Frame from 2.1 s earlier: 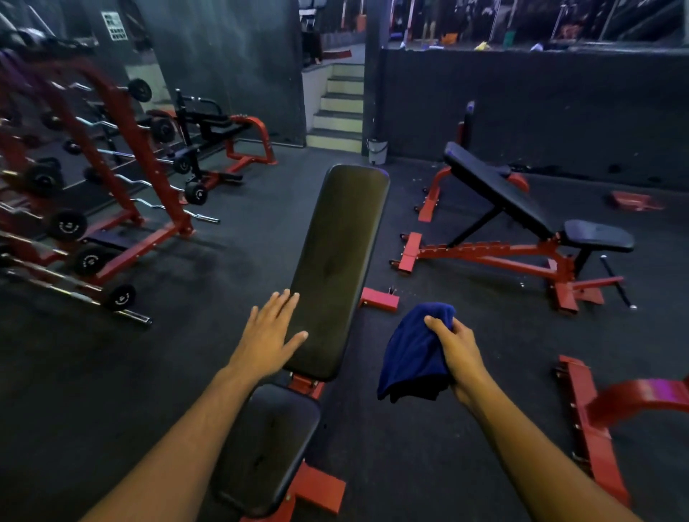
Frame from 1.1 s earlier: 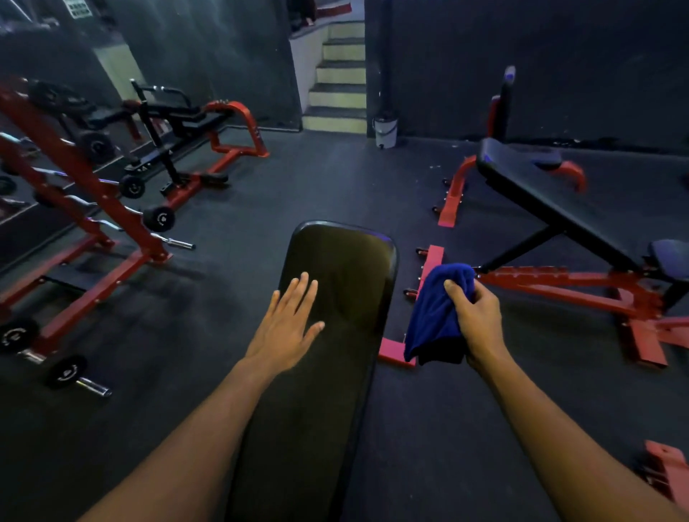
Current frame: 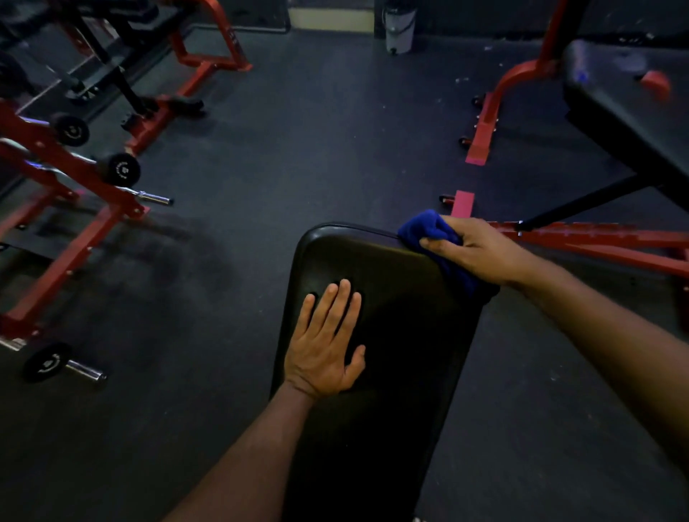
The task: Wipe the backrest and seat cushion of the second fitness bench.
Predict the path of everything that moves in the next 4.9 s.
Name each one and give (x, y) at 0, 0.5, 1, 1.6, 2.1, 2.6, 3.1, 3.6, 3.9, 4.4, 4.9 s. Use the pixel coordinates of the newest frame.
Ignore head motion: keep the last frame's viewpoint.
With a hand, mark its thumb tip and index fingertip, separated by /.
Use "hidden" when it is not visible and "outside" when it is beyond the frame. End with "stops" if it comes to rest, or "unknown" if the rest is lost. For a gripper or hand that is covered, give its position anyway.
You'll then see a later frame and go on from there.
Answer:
blue cleaning cloth: (441, 245) (347, 221) (399, 233) (438, 246) (362, 204) (476, 291) (453, 403) (484, 290) (450, 412) (484, 297) (485, 384)
left hand: (360, 340)/(352, 288) (362, 341)/(356, 288) (359, 342)/(352, 290) (358, 342)/(352, 290) (360, 341)/(355, 290) (358, 343)/(354, 290) (358, 343)/(354, 293) (359, 342)/(353, 293) (358, 342)/(353, 292) (359, 342)/(352, 292) (352, 359)/(338, 310)
right hand: (418, 240)/(410, 241) (335, 227)/(329, 219) (373, 230)/(365, 231) (414, 242)/(407, 244) (359, 197)/(353, 187) (475, 276)/(472, 256) (445, 394)/(465, 364) (482, 285)/(487, 264) (443, 407)/(456, 375) (476, 300)/(487, 278) (482, 372)/(490, 337)

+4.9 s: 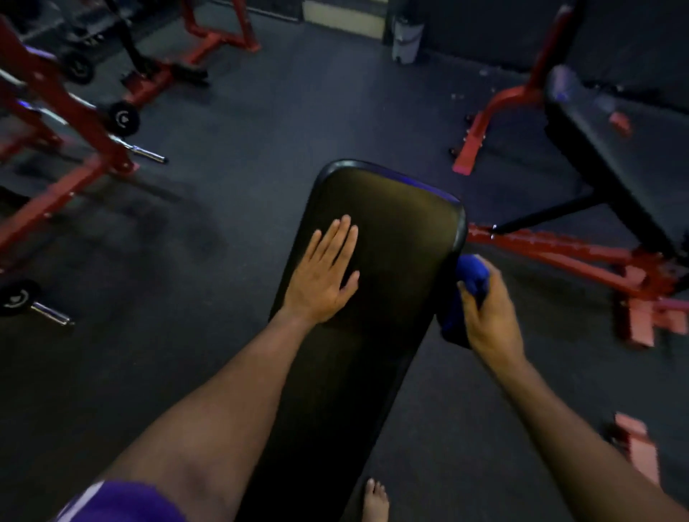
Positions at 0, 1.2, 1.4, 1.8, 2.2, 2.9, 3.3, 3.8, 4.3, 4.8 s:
blue cleaning cloth: (461, 296) (280, 258) (306, 206) (289, 240) (316, 188) (351, 202) (479, 327) (400, 384) (429, 325) (401, 379)
left hand: (353, 274)/(348, 228) (320, 356)/(317, 313) (319, 356)/(317, 312) (318, 356)/(317, 311) (319, 355)/(317, 311) (319, 357)/(320, 309) (369, 336)/(383, 293) (380, 335)/(391, 294) stops
right hand: (460, 287)/(469, 259) (275, 291)/(277, 270) (290, 227)/(298, 208) (271, 274)/(283, 256) (292, 194)/(308, 177) (367, 211)/(374, 192) (492, 315)/(490, 305) (410, 381)/(394, 376) (436, 326)/(424, 320) (406, 368)/(405, 362)

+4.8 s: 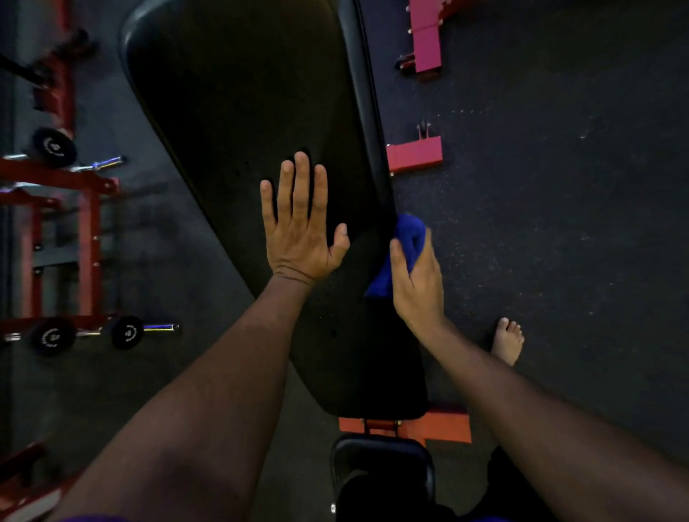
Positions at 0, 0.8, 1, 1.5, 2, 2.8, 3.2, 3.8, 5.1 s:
blue cleaning cloth: (398, 254) (399, 267) (401, 266) (401, 296) (420, 342) (399, 340) (407, 374) (412, 388) (420, 425)
left hand: (340, 217)/(311, 163) (339, 226)/(314, 179) (337, 223)/(314, 177) (336, 222)/(312, 175) (338, 244)/(311, 200) (367, 322)/(350, 293) (366, 321)/(349, 294) (365, 324)/(349, 296) (372, 372)/(356, 346)
right hand: (393, 241)/(399, 230) (393, 274)/(409, 246) (392, 273)/(411, 243) (395, 299)/(412, 264) (416, 340)/(425, 316) (392, 331)/(395, 322) (399, 363)/(407, 345) (402, 391)/(416, 358) (417, 424)/(421, 404)

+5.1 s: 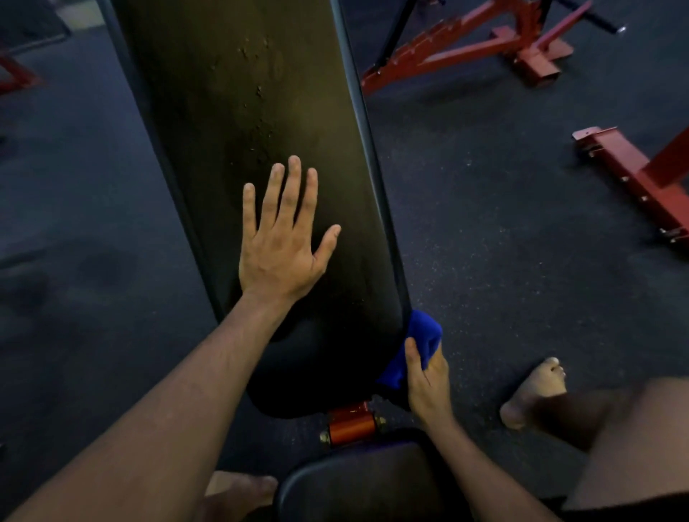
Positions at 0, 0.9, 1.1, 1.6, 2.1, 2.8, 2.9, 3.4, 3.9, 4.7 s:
blue cleaning cloth: (412, 350) (412, 292) (411, 289) (439, 332) outside outside (32, 35) (63, 12) (51, 0) (78, 39)
left hand: (331, 226)/(303, 172) (332, 227)/(303, 172) (331, 227)/(302, 171) (315, 214)/(291, 163) (236, 99)/(196, 30) (240, 120)/(216, 70) (251, 155)/(227, 106) (261, 186)/(235, 131) (260, 189)/(230, 137) (260, 190)/(232, 138)
right hand: (409, 339)/(406, 326) (410, 279)/(403, 282) (410, 279)/(402, 288) (450, 302)/(455, 294) outside (35, 9)/(43, 2) (64, 83)/(63, 74) (84, 92)/(113, 68) (70, 61)/(105, 37) (90, 104)/(123, 81)

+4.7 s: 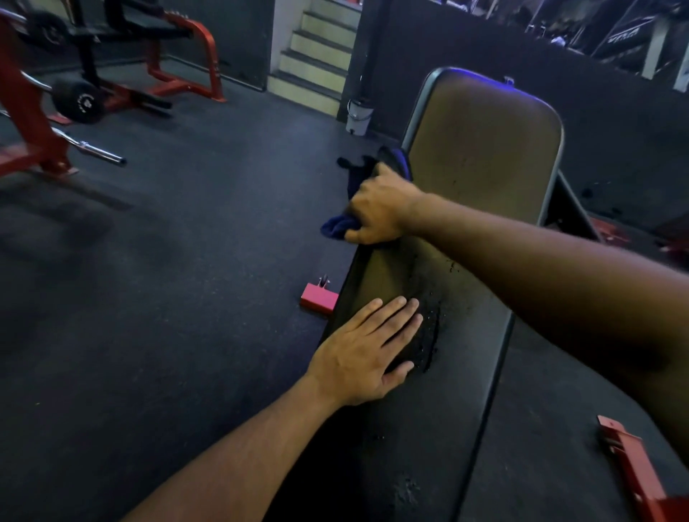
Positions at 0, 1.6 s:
blue cleaning cloth: (364, 196) (305, 343)
left hand: (408, 359)/(414, 312) (412, 231)/(434, 199)
right hand: (340, 230)/(361, 223) (274, 400)/(293, 365)

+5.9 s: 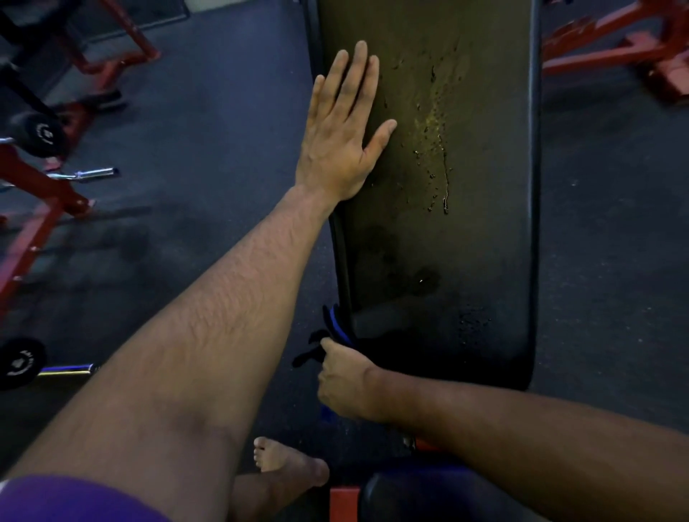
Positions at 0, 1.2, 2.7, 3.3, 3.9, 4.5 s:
blue cleaning cloth: (328, 350) (376, 437) (522, 430) (622, 224) outside outside
left hand: (386, 120)/(364, 65) (405, 279)/(395, 225) (403, 282)/(399, 225) (409, 160)/(390, 91) outside outside
right hand: (336, 399)/(330, 384) (422, 416)/(399, 400) (558, 407)/(542, 409) (671, 198)/(639, 195) outside outside

